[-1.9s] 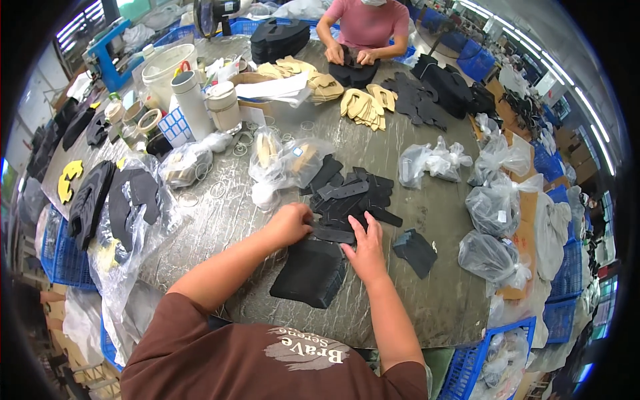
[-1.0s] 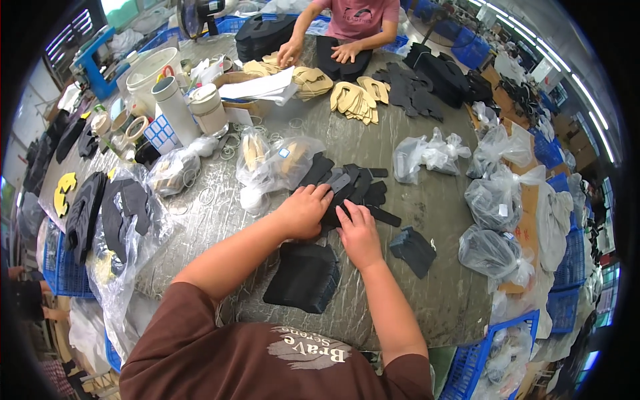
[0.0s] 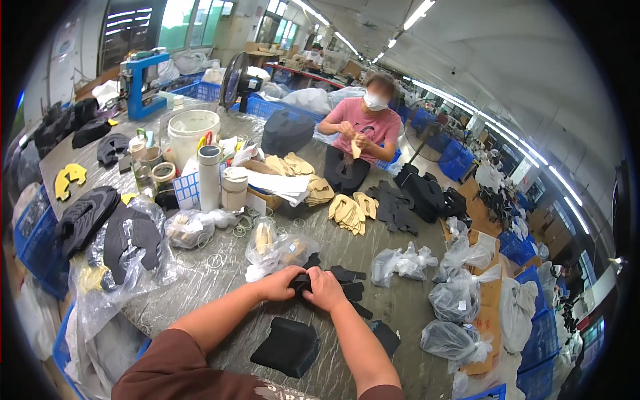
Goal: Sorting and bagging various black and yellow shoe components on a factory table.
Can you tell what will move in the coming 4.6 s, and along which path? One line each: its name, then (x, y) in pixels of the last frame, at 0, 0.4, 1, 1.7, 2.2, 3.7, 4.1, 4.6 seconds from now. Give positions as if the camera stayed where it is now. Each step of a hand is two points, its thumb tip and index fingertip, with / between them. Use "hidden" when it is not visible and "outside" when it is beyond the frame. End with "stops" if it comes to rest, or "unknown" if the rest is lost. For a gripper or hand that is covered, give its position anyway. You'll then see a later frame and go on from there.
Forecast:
thick bunch of black strips: (301, 284) (306, 284) (304, 267) (268, 288) (253, 290) (236, 290) (240, 296) (276, 300)
left hand: (294, 293)/(305, 272) (298, 293)/(305, 278) (292, 273)/(292, 262) (256, 289)/(260, 281) (246, 286)/(249, 284) (224, 299)/(224, 291) (232, 303)/(236, 275) (213, 289)/(211, 264)
right hand: (305, 293)/(308, 275) (311, 288)/(313, 272) (341, 281)/(341, 276) (275, 311)/(286, 280) (264, 309)/(267, 286) (250, 307)/(250, 281) (245, 311)/(250, 283) (282, 317)/(287, 295)

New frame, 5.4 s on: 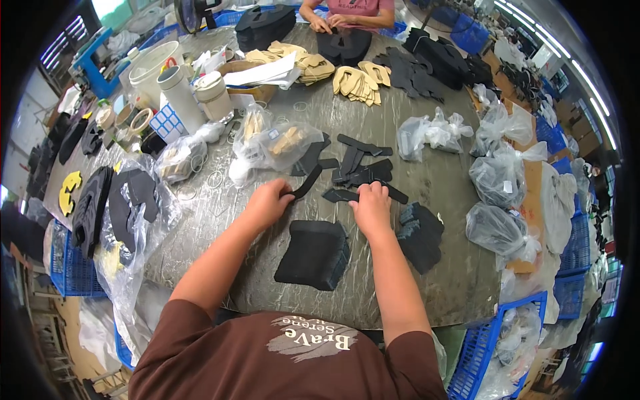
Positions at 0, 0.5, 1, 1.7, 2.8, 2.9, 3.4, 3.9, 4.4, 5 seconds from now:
small bunch of curved black strips: (308, 182) (344, 218) (371, 238) hidden hidden hidden hidden hidden hidden hidden
bunch of black strips: (371, 173) (371, 173) (371, 173) (376, 177) (352, 186) (350, 184) (366, 192) (423, 240) (425, 236) hidden
flat black strip: hidden hidden hidden hidden (351, 210) (351, 210) (351, 210) (364, 215) (401, 243) hidden
thin bunch of black strips: hidden hidden hidden hidden (351, 161) (351, 161) (351, 161) (351, 161) (347, 163) (353, 211)
left hand: (288, 201)/(283, 195) (318, 222)/(327, 214) (337, 237)/(352, 231) (352, 186)/(365, 169) (346, 188)/(352, 174) (336, 184)/(346, 165) (326, 181)/(335, 162) (344, 210)/(346, 197) (335, 177)/(330, 169) (328, 208)/(344, 202)
right hand: (354, 204)/(361, 193) (352, 224)/(344, 220) (373, 246)/(366, 245) (385, 196)/(385, 187) (359, 202)/(360, 190) (361, 199)/(363, 186) (375, 210)/(377, 193) (408, 256)/(412, 237) (407, 255)/(406, 245) (357, 226)/(364, 200)

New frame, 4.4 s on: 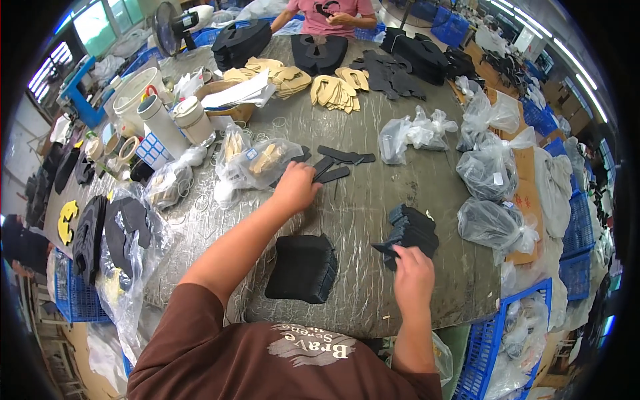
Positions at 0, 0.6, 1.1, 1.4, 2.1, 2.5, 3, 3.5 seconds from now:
thin bunch of black strips: (328, 174) (335, 224) (393, 266) (408, 267) hidden hidden hidden hidden
curved black strip: (346, 156) (346, 156) (353, 157) (356, 171) (333, 226) (371, 275) (407, 278) hidden
pair of black strips: hidden (298, 183) (298, 183) (298, 183) (298, 183) (298, 183) (298, 183) (311, 197)
left hand: (319, 189)/(314, 181) (314, 221)/(330, 213) (341, 168)/(343, 158) (340, 181)/(341, 170) (330, 222)/(337, 214) (356, 256)/(358, 241) (330, 212)/(322, 209) (298, 194)/(299, 189)
right hand: (398, 261)/(395, 251) (344, 236)/(348, 210) (397, 279)/(399, 262) (406, 279)/(413, 264) (404, 291)/(410, 285) (378, 283)/(377, 272) (409, 289)/(411, 281) (346, 247)/(347, 237)

